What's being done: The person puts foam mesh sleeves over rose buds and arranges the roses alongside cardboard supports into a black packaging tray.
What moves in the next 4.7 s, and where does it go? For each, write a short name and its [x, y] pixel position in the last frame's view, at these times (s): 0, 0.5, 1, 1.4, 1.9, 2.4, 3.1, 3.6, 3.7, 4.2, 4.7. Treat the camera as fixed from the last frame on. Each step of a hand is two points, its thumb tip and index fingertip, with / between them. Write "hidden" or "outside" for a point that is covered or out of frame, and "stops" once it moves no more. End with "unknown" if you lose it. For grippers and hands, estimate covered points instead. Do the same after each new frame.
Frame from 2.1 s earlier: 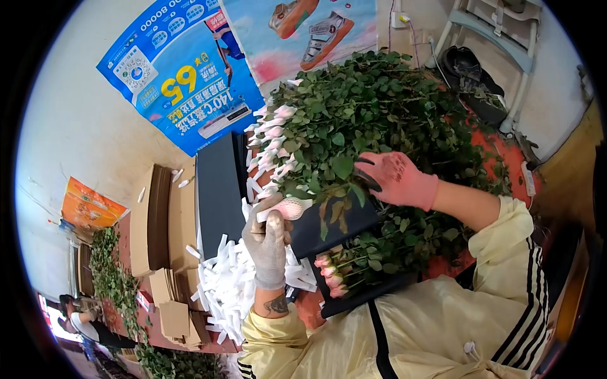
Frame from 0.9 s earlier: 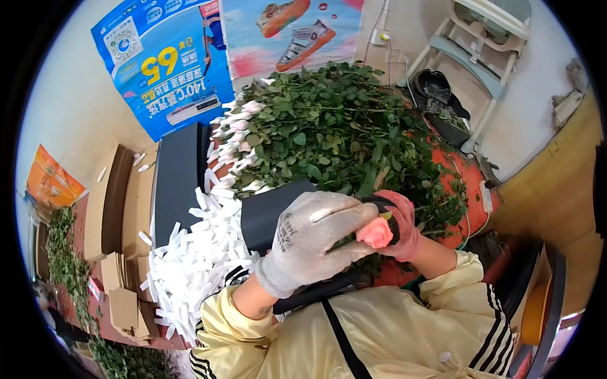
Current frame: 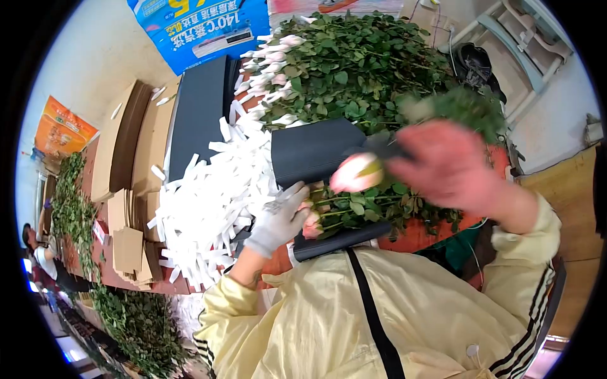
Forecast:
pink rose with leafy stem: [362, 171] [300, 191] stops
left hand: [305, 211]/[305, 188] [319, 225]/[306, 200] [321, 227]/[308, 200] [319, 229]/[307, 202] [302, 222]/[314, 208] [317, 225]/[315, 215] [315, 222]/[316, 208] [318, 223]/[312, 204] [318, 223]/[312, 204] [301, 209]/[305, 197] [310, 233]/[319, 224]
right hand: [425, 143]/[403, 139] [329, 196]/[311, 192] [326, 194]/[313, 191] [325, 193]/[314, 189] [332, 232]/[330, 220] [331, 214]/[330, 205] [328, 199]/[319, 191] [324, 192]/[312, 185] [324, 192]/[312, 185] [327, 193]/[320, 187] [328, 213]/[328, 206]

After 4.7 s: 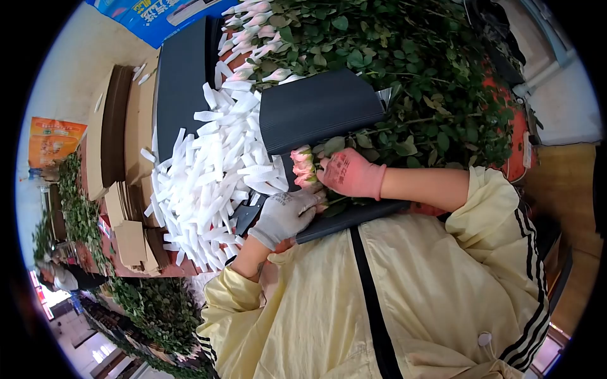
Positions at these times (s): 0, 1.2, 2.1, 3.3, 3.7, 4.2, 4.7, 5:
black corrugated packaging sheet: [321, 116] [321, 116] [331, 182] [346, 146] [354, 175] [307, 163] [359, 182] [360, 184]
small brown cardboard piece: hidden hidden hidden [266, 203] [316, 178] [350, 187] [321, 177] [320, 176]
left hand: [313, 209]/[322, 196] [295, 197]/[313, 178] [306, 240]/[310, 214] [253, 218]/[252, 193] [316, 202]/[323, 191] [339, 225]/[329, 216] [334, 228]/[328, 220] [337, 230]/[329, 220]
right hand: [333, 182]/[333, 174] [330, 196]/[329, 183] [366, 206]/[328, 191] [329, 206]/[313, 185] [348, 182]/[321, 159] [357, 173]/[349, 177] [335, 163]/[338, 152] [331, 161]/[337, 156]

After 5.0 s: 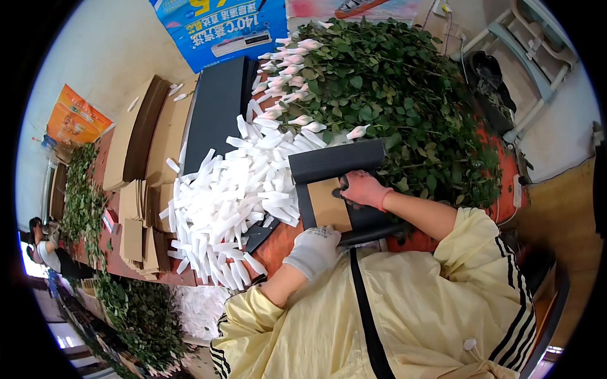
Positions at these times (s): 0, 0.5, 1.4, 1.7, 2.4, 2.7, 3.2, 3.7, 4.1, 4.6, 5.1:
large bunch of sleeved roses: hidden [338, 38] [318, 41] [369, 10] [343, 87] [346, 67] [347, 39] [359, 62] [352, 82] hidden hidden
small bunch of sleeved roses: hidden hidden hidden hidden hidden hidden hidden hidden hidden [356, 72] [390, 60]
left hand: [341, 247]/[335, 240] [343, 247]/[335, 240] [308, 218]/[320, 192] [282, 193]/[292, 175] [316, 178]/[327, 164] [317, 161]/[327, 153] [327, 101]/[332, 97] [329, 59]/[333, 57] [316, 61]/[331, 60] [335, 66]/[343, 61] [366, 78]/[365, 73]
right hand: [340, 192]/[345, 189] [326, 151]/[321, 135] [340, 41]/[335, 35] [383, 24]/[385, 14] [359, 101]/[352, 88] [363, 75]/[364, 64] [369, 42]/[374, 28] [383, 76]/[382, 58] [368, 96]/[366, 71] [364, 84]/[361, 63] [398, 65]/[402, 42]

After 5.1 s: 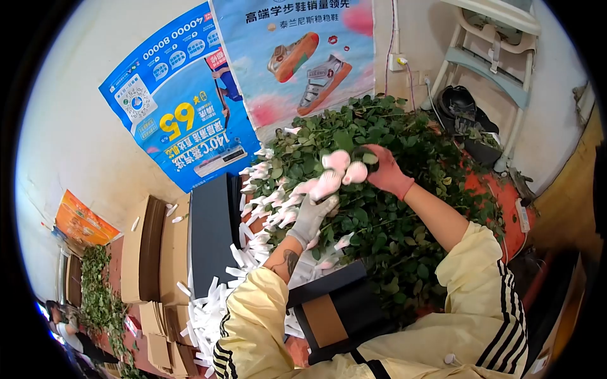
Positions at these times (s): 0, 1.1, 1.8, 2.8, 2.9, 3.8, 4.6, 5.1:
small bunch of sleeved roses: [353, 171] [555, 117] [492, 206] [356, 278] [361, 299] [408, 186] [342, 317] [337, 319]
left hand: [333, 199]/[332, 190] [333, 227]/[324, 196] [416, 336]/[360, 374] [376, 349]/[302, 305] [377, 350]/[300, 304] [343, 360]/[220, 325] [228, 350]/[187, 335] [312, 332]/[311, 317]
right hand: [362, 173]/[360, 146] [577, 116]/[573, 104] [496, 181]/[479, 134] [339, 315]/[319, 281] [343, 309]/[316, 273] [362, 239]/[363, 205] [365, 304]/[354, 294] [362, 329]/[351, 313]

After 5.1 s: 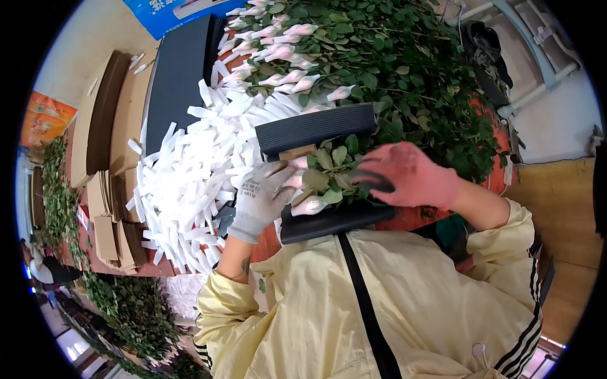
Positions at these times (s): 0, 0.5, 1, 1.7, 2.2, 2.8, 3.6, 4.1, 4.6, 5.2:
small bunch of sleeved roses: [334, 175] [320, 178] [315, 184] [323, 180] [327, 178] [321, 175] [317, 179] stops
white foam mesh sleeve: [308, 206] [308, 206] [308, 206] [308, 206] [308, 206] [308, 206] [308, 206] [308, 206] [308, 204] [275, 206]
left hand: [292, 193]/[294, 170] [279, 208]/[273, 191] [280, 206]/[277, 193] [289, 199]/[290, 182] [296, 197]/[301, 178] [292, 196]/[285, 201] [294, 197]/[285, 198] [291, 198]/[282, 198] [290, 213]/[279, 216] [248, 215]/[244, 222]
right hand: [371, 193]/[359, 167] [344, 206]/[338, 195] [336, 208]/[323, 194] [350, 209]/[343, 189] [344, 208]/[337, 190] [340, 207]/[323, 190] [331, 209]/[328, 192] [329, 211]/[325, 198] [330, 213]/[323, 197] [332, 201]/[327, 195]

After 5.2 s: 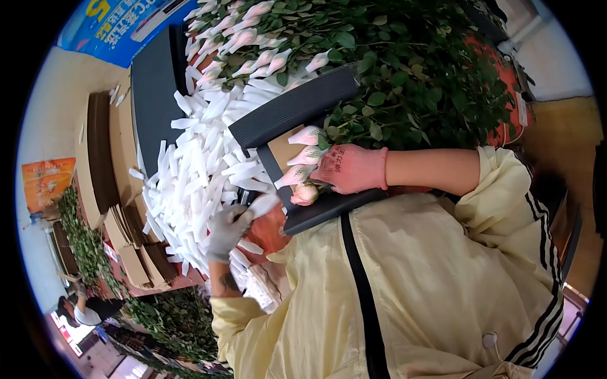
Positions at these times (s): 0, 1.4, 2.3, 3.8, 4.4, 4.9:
small bunch of sleeved roses: [309, 159] [306, 156] [311, 157] [332, 136] [310, 157] [303, 157]
left hand: [251, 212]/[250, 219] [327, 224]/[315, 198] [292, 191]/[285, 188] [331, 210]/[307, 186] stops
right hand: [332, 180]/[325, 174] [329, 173]/[315, 167] [327, 175]/[312, 167] [350, 115]/[346, 112] [332, 158]/[319, 143] [327, 156]/[318, 147]

